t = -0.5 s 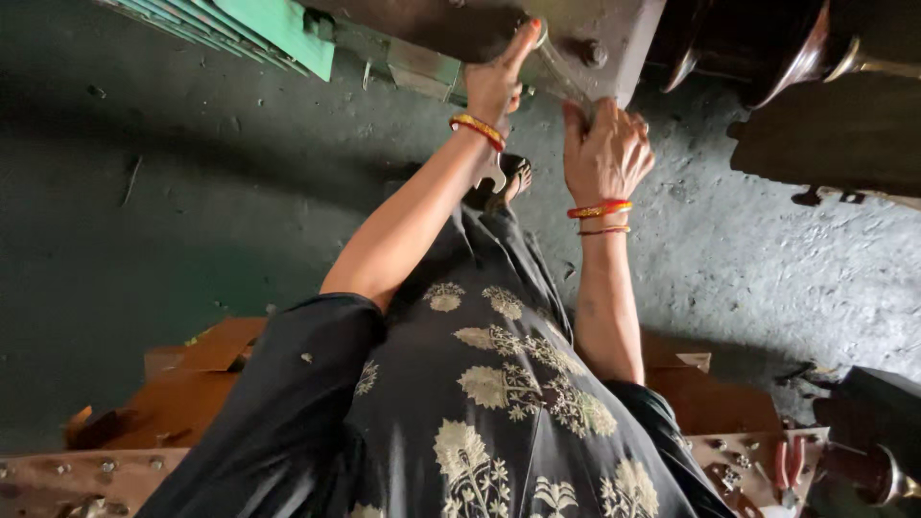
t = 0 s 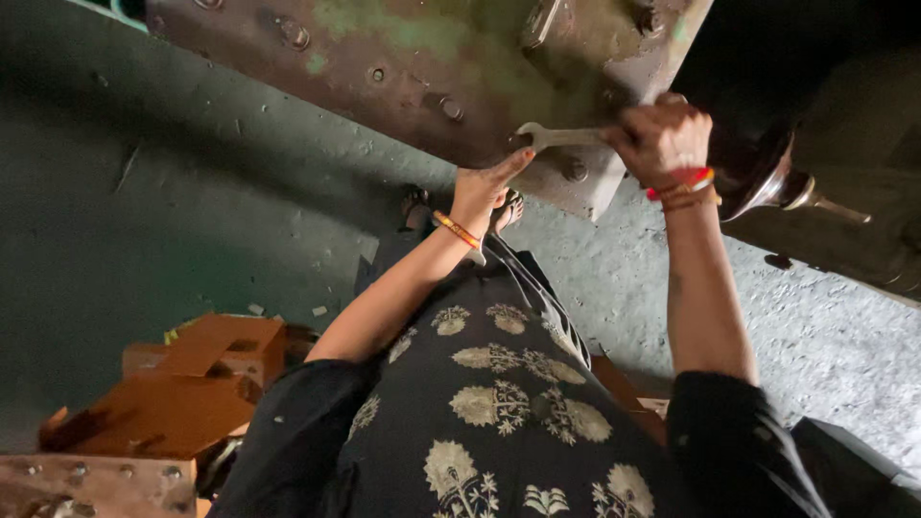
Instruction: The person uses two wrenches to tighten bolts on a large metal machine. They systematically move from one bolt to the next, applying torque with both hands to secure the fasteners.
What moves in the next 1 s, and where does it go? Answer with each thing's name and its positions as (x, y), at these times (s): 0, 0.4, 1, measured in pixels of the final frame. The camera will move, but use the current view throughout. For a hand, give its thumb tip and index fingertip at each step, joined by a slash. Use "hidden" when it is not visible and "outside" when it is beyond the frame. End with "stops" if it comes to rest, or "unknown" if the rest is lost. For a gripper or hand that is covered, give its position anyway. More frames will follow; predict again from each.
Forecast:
steel open-end wrench: (476, 253) (478, 234) (481, 211)
left hand: (524, 156)/(524, 163) (520, 142)/(511, 147) (536, 99)/(540, 93)
right hand: (601, 131)/(634, 135) (586, 129)/(614, 140) (576, 153)/(598, 175)

